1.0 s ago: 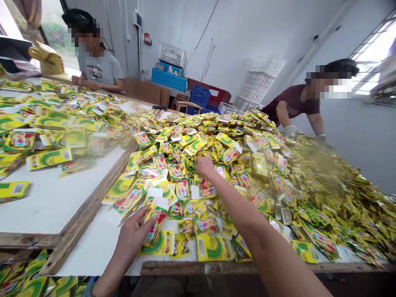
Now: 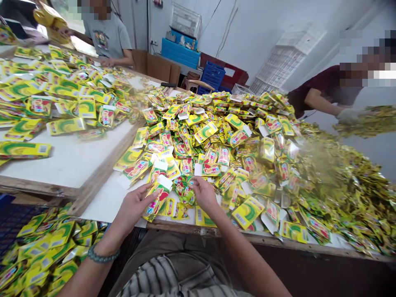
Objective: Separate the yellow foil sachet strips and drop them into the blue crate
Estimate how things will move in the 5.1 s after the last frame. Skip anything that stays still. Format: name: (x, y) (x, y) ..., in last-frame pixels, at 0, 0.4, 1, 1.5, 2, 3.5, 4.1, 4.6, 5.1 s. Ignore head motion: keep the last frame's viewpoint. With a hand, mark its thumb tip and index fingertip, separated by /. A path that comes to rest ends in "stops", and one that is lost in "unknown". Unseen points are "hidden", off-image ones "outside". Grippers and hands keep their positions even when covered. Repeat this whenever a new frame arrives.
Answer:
yellow carton: (157, 199) (163, 208) (162, 224) (169, 221) (167, 219) (167, 221) (136, 188) hidden hidden
yellow carton: (166, 207) (166, 207) (166, 207) (166, 207) (166, 207) (166, 207) (166, 207) (163, 205) (161, 200)
green foil sachet: (184, 186) (191, 195) (182, 205) (184, 201) hidden hidden hidden hidden hidden
left hand: (163, 190)/(157, 181) (170, 200)/(165, 189) (172, 213)/(173, 203) (180, 206)/(176, 195) (177, 206)/(175, 194) (178, 208)/(178, 196) (152, 201)/(152, 194) (151, 213)/(168, 200) (165, 202)/(166, 192)
right hand: (192, 186)/(191, 180) (195, 195)/(194, 190) (182, 203)/(180, 194) (218, 187)/(216, 189) (194, 198)/(194, 190) (181, 207)/(176, 208) (183, 196)/(181, 193) (188, 189)/(189, 188) (187, 191)/(189, 183)

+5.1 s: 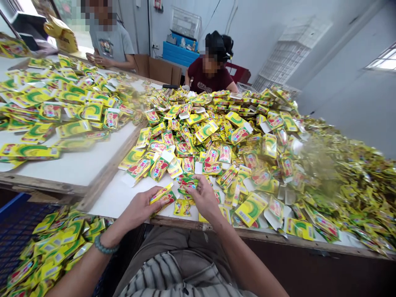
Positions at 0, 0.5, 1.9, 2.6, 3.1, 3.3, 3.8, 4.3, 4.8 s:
yellow carton: (162, 196) (159, 210) (159, 207) (155, 217) hidden hidden hidden hidden hidden
green foil sachet: (187, 184) (176, 193) hidden hidden hidden hidden hidden hidden hidden
yellow foil sachet: (182, 208) (182, 208) (176, 192) hidden hidden hidden hidden hidden hidden
green foil sachet: hidden hidden hidden hidden hidden hidden (196, 182) (182, 195) (175, 196)
left hand: (166, 198)/(168, 190) (166, 201)/(167, 188) (166, 199)/(165, 188) (165, 208)/(166, 196) unknown
right hand: (187, 187)/(189, 180) (181, 192)/(179, 185) (176, 192)/(177, 184) (173, 206)/(170, 201) (185, 183)/(184, 182) (183, 183)/(181, 180) (197, 181)/(194, 177) (184, 194)/(180, 186) (174, 194)/(177, 198)

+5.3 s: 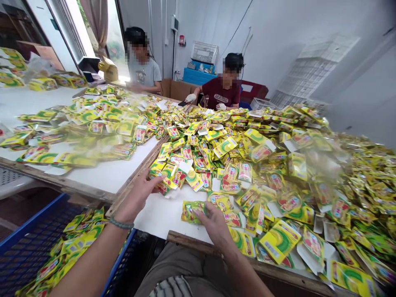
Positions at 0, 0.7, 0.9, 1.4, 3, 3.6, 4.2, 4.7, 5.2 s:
yellow carton: (166, 177) (181, 214) (183, 214) (184, 216) (129, 161) stops
green foil sachet: (194, 212) (205, 209) (206, 209) (204, 205) hidden hidden hidden hidden hidden
yellow foil sachet: hidden hidden hidden hidden (205, 217) (192, 203) (183, 207) (193, 210) (190, 204)
yellow foil sachet: hidden hidden hidden hidden hidden (221, 203) (198, 209) (199, 207) (202, 205)
left hand: (167, 177)/(162, 169) (179, 208)/(176, 203) (181, 209)/(179, 203) (190, 215)/(187, 207) unknown
right hand: (193, 210)/(196, 215) (203, 205)/(208, 210) (205, 206)/(206, 208) (204, 201)/(201, 197) (223, 204)/(227, 197) (219, 207)/(226, 197) (198, 203)/(200, 207) (194, 210)/(195, 211) (206, 180)/(207, 185)

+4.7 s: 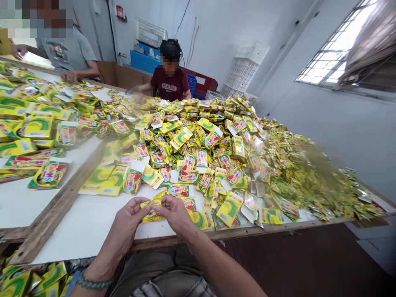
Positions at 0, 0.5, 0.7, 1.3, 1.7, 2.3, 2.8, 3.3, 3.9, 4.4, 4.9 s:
yellow carton: (200, 220) (200, 220) (200, 220) (200, 220) (200, 220) (199, 222) (192, 222) (168, 209) (152, 224) (142, 229) (139, 239)
yellow foil sachet: (152, 210) (149, 204) (148, 204) (139, 204) (143, 214) hidden hidden hidden hidden hidden hidden
green foil sachet: hidden hidden hidden (171, 167) (150, 210) (217, 205) (212, 222) (190, 203) (167, 197) (156, 205) hidden
left hand: (155, 206)/(150, 203) (151, 198)/(146, 197) (151, 199)/(143, 198) (147, 199)/(139, 197) (153, 211)/(146, 208) (197, 229)/(192, 216) (193, 224)/(192, 210) (171, 220)/(171, 201) (155, 218)/(159, 206) (153, 219)/(155, 205) (150, 228)/(154, 218)
right hand: (151, 209)/(155, 209) (164, 174)/(166, 178) (176, 165)/(174, 166) (175, 156)/(173, 160) (157, 197)/(159, 203) (210, 201)/(210, 195) (209, 220)/(212, 222) (189, 201)/(187, 195) (165, 195)/(165, 195) (156, 202)/(159, 203) (151, 223)/(151, 224)

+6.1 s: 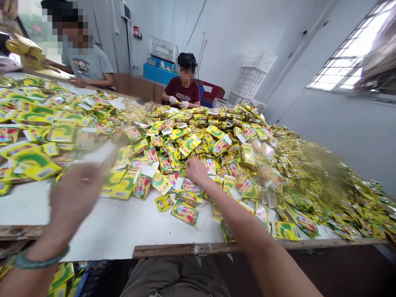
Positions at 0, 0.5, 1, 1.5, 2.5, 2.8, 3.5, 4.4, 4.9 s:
yellow carton: (186, 214) (186, 214) (186, 214) (186, 214) (165, 224) (166, 223) (162, 227) (79, 181) (19, 182)
yellow carton: (188, 198) (188, 198) (188, 198) (188, 198) hidden hidden hidden (187, 196) (157, 213)
yellow carton: (191, 186) (191, 186) (191, 186) (191, 186) (191, 186) (191, 186) (191, 186) (191, 186) (181, 196)
yellow foil sachet: (165, 202) (163, 199) (155, 227) (181, 230) hidden hidden hidden hidden hidden
green foil sachet: hidden (192, 164) (169, 216) (191, 222) (193, 197) (188, 202) hidden hidden hidden
left hand: (106, 174)/(101, 173) (165, 202)/(162, 196) (158, 212)/(161, 214) (183, 219)/(180, 217) (171, 218)/(172, 209) (171, 218)/(173, 207) (170, 216)/(171, 206) (93, 179)/(80, 166) (158, 214)/(158, 210)
right hand: (189, 167)/(187, 168) (190, 167)/(188, 164) (174, 215)/(176, 211) (186, 222)/(190, 226) (191, 199)/(191, 193) (185, 202)/(185, 196) (180, 208)/(177, 209) (195, 201)/(197, 192) (179, 178)/(177, 179)

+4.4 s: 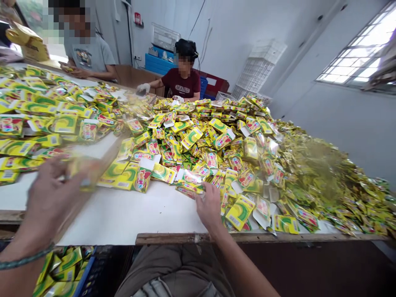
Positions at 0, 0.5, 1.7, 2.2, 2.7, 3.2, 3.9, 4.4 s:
yellow carton: (84, 171) (27, 170) stops
yellow carton: (189, 189) (159, 205) (153, 216) (152, 216) (148, 218) (146, 223) (146, 225) (147, 226)
yellow carton: (191, 177) (182, 188) (174, 218) (174, 218) (174, 218) (174, 218) (174, 218) hidden
yellow foil sachet: hidden hidden hidden (182, 179) (167, 196) (165, 203) hidden hidden
left hand: (96, 169)/(84, 156) (160, 206)/(160, 202) (159, 207)/(159, 199) (156, 206)/(154, 197) (153, 206)/(152, 197) (152, 211)/(153, 202) (150, 209)/(152, 203) (152, 206)/(153, 201)
right hand: (197, 194)/(199, 185) (181, 171)/(179, 173) (168, 203)/(167, 200) (186, 182)/(186, 179) (164, 192)/(174, 197) (165, 198)/(174, 203) (162, 204)/(163, 202) (152, 221)/(158, 200)

